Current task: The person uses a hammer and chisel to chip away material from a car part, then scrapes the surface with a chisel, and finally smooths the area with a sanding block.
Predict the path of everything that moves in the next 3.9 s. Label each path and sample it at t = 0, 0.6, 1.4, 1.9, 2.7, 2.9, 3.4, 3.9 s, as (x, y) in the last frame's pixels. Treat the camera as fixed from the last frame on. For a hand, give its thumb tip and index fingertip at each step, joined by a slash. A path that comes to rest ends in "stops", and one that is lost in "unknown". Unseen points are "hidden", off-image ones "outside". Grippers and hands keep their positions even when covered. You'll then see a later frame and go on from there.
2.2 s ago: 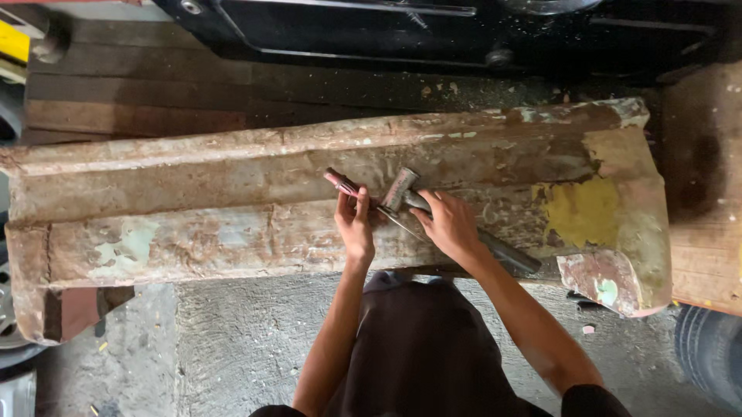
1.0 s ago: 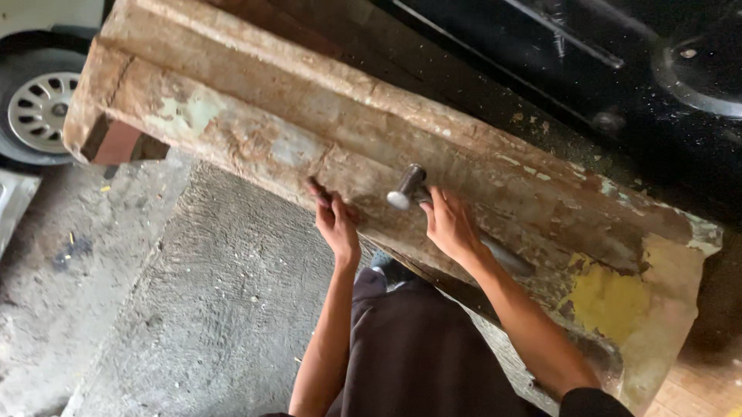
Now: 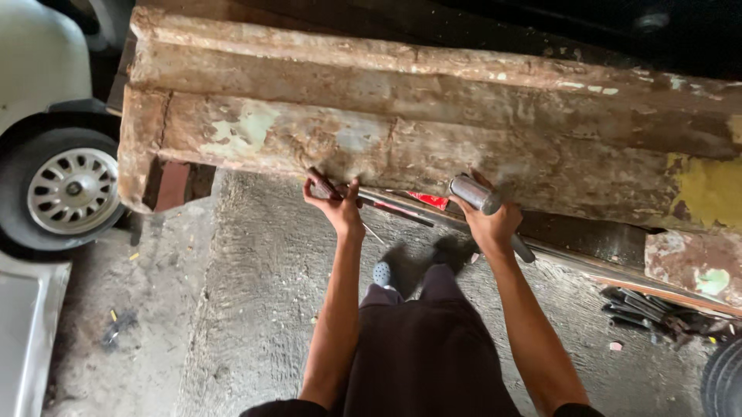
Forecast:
metal hammer: (492, 217) (491, 226) (478, 234) (501, 248) (551, 233) (563, 232) (550, 216) (433, 268)
red-handled screwdriver (chisel): (342, 204) (339, 191) (331, 172) (371, 191) (424, 202) (428, 193) (406, 193) (343, 227)
worn car bumper with peeling paint: (441, 125) (443, 122) (440, 108) (433, 113) (431, 113) (434, 110) (435, 88) (457, 108)
left hand: (356, 180)/(309, 175) (355, 176)/(303, 166) (347, 149)/(289, 137) (393, 160)/(351, 144) (444, 178)/(396, 161) (445, 166)/(404, 156) (397, 177)/(391, 172) (333, 212)/(332, 204)
right hand: (451, 197)/(479, 174) (458, 199)/(478, 185) (457, 191)/(470, 168) (477, 205)/(495, 179) (533, 196)/(546, 181) (527, 191)/(549, 179) (509, 186)/(533, 172) (408, 216)/(416, 194)

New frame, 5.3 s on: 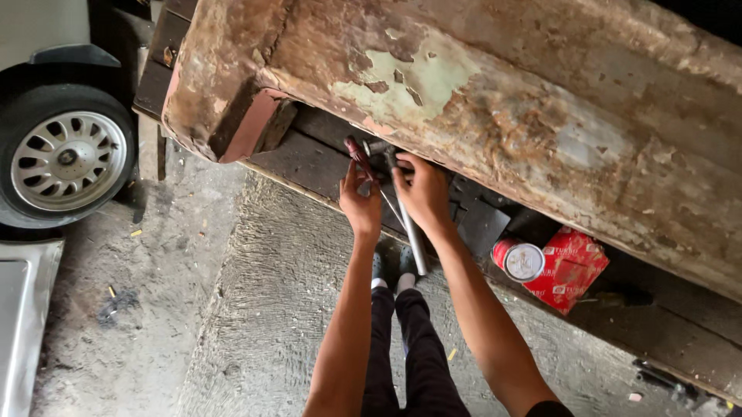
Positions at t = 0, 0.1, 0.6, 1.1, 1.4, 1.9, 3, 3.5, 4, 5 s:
metal hammer: (402, 203) (399, 218) stops
red-handled screwdriver (chisel): (373, 177) (370, 179) (354, 180) (336, 183) (358, 186) (414, 188) (422, 217) stops
small tan block: hidden hidden (441, 250) (442, 242) (442, 237) (444, 226) (435, 222) (444, 239) stops
dark gray sandpaper: (483, 222) (483, 222) (483, 222) (483, 222) (483, 222) (483, 222) (462, 217) (478, 281) (569, 372) outside
left hand: (376, 181)/(352, 156) (371, 185)/(352, 157) (410, 231)/(414, 213) (355, 196)/(333, 184) (360, 192)/(356, 183) (415, 181)/(405, 169) (428, 211)/(431, 203) (438, 239)/(436, 234) (508, 285)/(503, 278) (623, 260)/(624, 266)
right hand: (393, 172)/(397, 159) (401, 184)/(402, 172) (434, 250)/(446, 235) (432, 245)/(444, 232) (435, 238)/(446, 225) (437, 229)/(446, 220) (451, 218)/(458, 213) (463, 259)/(457, 247) (512, 307)/(500, 295) (724, 300)/(703, 298)

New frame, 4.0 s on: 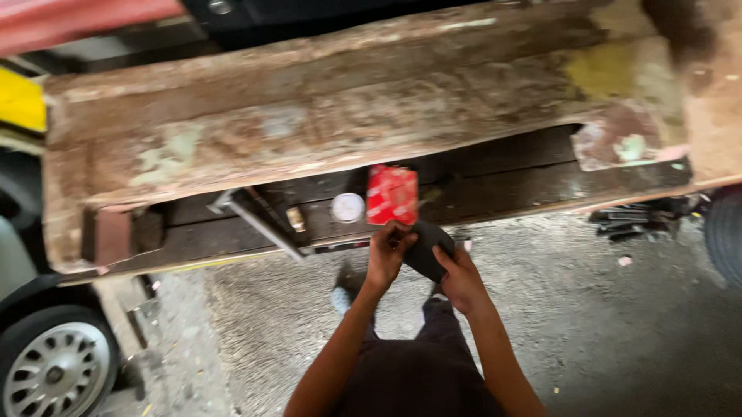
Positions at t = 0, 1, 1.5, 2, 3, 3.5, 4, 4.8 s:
dark gray sandpaper: (428, 249) (602, 105) (644, 12) (610, 34) (614, 49) (629, 40) (617, 31) (598, 64)
left hand: (418, 234)/(411, 232) (476, 163)/(482, 166) (480, 141)/(487, 143) (475, 129)/(477, 133) (512, 147)/(507, 115) (521, 149)/(523, 126) (476, 139)/(482, 119) (473, 139)/(481, 123)
right hand: (437, 248)/(429, 246) (558, 141)/(553, 150) (580, 97)/(583, 70) (554, 119)/(545, 101) (581, 111)/(578, 122) (585, 121)/(576, 101) (566, 125)/(556, 112) (562, 158)/(546, 135)

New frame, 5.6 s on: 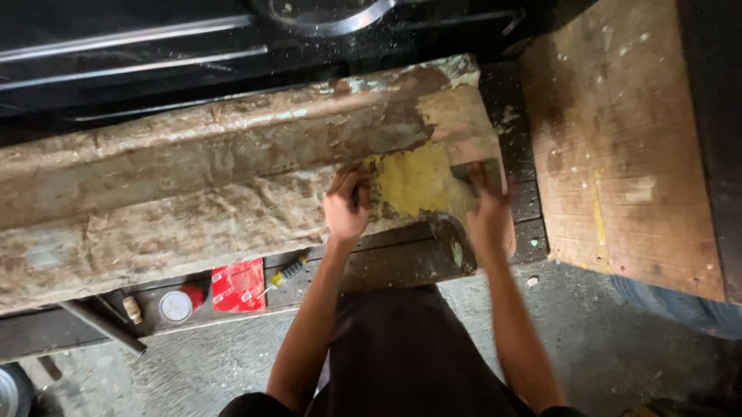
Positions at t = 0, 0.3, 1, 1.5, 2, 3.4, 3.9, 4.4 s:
dark gray sandpaper: (478, 176) (486, 176) (483, 171) (411, 182) (468, 148) (466, 151) (400, 179) (432, 178)
left hand: (359, 184)/(367, 172) (357, 183)/(365, 173) (357, 179)/(366, 169) (359, 182)/(367, 172) (360, 185)/(370, 173) (350, 183)/(342, 167) (354, 180)/(348, 166) (360, 181)/(354, 166)
right hand: (472, 211)/(467, 175) (482, 206)/(476, 181) (470, 209)/(475, 179) (430, 188)/(423, 179) (448, 176)/(444, 181) (439, 172)/(433, 158) (411, 197)/(401, 169) (445, 194)/(428, 173)

